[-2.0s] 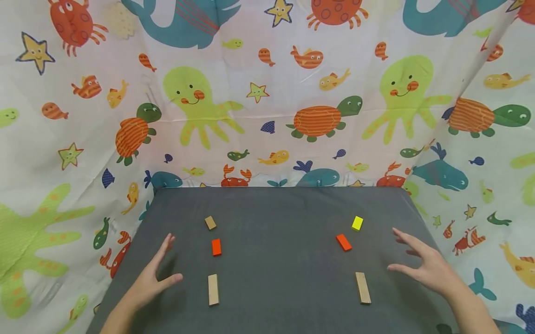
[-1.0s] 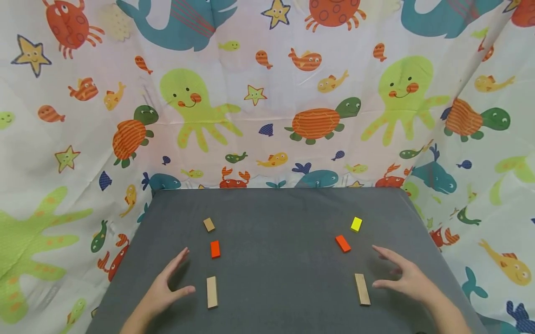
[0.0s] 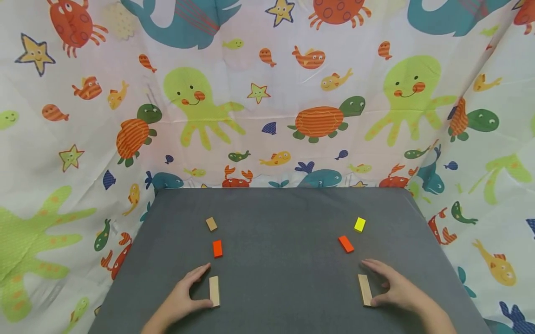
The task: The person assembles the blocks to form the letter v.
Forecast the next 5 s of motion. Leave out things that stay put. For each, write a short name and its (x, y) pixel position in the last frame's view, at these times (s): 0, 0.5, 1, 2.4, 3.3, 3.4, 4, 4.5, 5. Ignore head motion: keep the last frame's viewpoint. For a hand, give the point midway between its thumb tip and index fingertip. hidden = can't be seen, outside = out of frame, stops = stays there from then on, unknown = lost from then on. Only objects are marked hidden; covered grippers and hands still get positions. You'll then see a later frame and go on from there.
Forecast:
long plain wooden block: (214, 291) (214, 291) (214, 288) (222, 273) (235, 267) (237, 266) (243, 263) (246, 262) (250, 261)
long plain wooden block: (365, 289) (365, 289) (364, 285) (341, 264) (320, 259) (319, 259) (312, 259) (303, 260) (299, 259)
left hand: (216, 279) (219, 284) (220, 284) (227, 270) (239, 265) (240, 265) (248, 262) (250, 260) (254, 259)
right hand: (365, 279) (364, 287) (361, 284) (340, 263) (320, 259) (318, 259) (311, 259) (304, 259) (299, 258)

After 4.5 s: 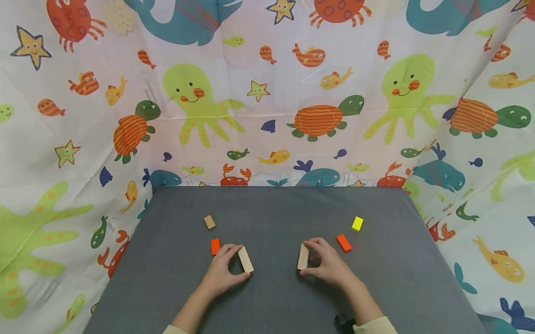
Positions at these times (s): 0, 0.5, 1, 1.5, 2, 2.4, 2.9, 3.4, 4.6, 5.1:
long plain wooden block: (246, 260) (249, 258) (253, 257) (260, 258) (263, 259) (266, 258) stops
long plain wooden block: (303, 257) (299, 256) (293, 254) (290, 255) (284, 258) stops
left hand: (249, 258) (254, 257) (258, 255) (263, 257) (267, 257) (270, 256) (271, 257) (272, 258) (272, 257) (269, 252)
right hand: (303, 256) (298, 255) (294, 253) (289, 254) (284, 256) (283, 257) (282, 257) (282, 258) (282, 256) (284, 250)

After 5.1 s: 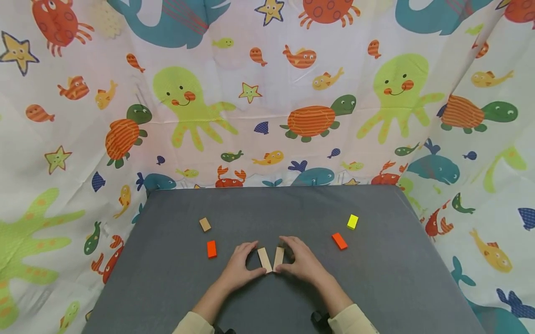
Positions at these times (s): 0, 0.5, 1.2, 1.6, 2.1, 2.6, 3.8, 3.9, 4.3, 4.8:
short orange block: (339, 241) (339, 241) (339, 241) (339, 241) (339, 241) (339, 241) (334, 240) (334, 239) (329, 238) (323, 239)
right hand: (280, 251) (282, 248) (300, 238) (318, 234) (336, 233) (342, 238) (333, 239) (332, 239) (328, 237) (322, 238)

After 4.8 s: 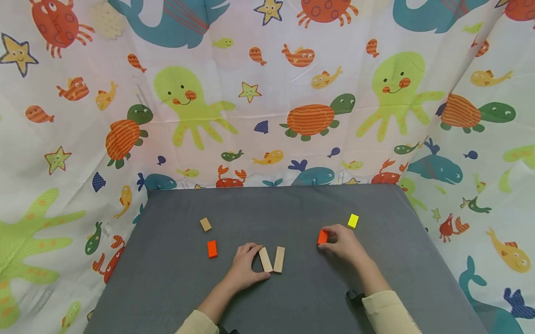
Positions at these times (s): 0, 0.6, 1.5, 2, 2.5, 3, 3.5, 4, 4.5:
short orange block: (323, 238) (315, 236) (303, 232) (295, 232) (290, 233) (285, 234) (282, 235) stops
right hand: (322, 237) (314, 236) (302, 232) (295, 233) (290, 232) (285, 234) (283, 235) stops

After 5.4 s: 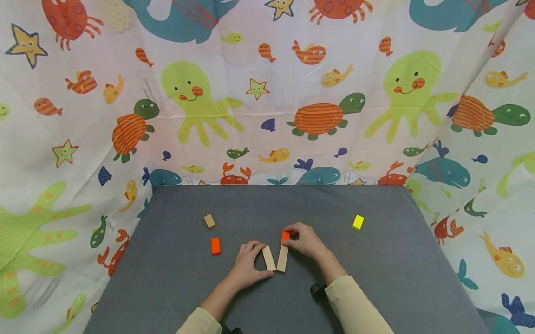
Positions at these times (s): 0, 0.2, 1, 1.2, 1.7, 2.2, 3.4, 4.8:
right hand: (285, 236) (285, 236) (287, 233) (287, 231) (289, 230) (291, 229) (296, 230) (302, 228)

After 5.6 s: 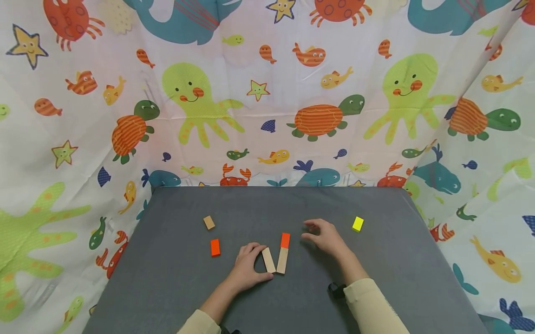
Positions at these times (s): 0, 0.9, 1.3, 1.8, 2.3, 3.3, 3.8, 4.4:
right hand: (304, 229) (310, 228) (313, 227) (315, 227) (319, 226) (326, 224) (331, 222) (337, 220)

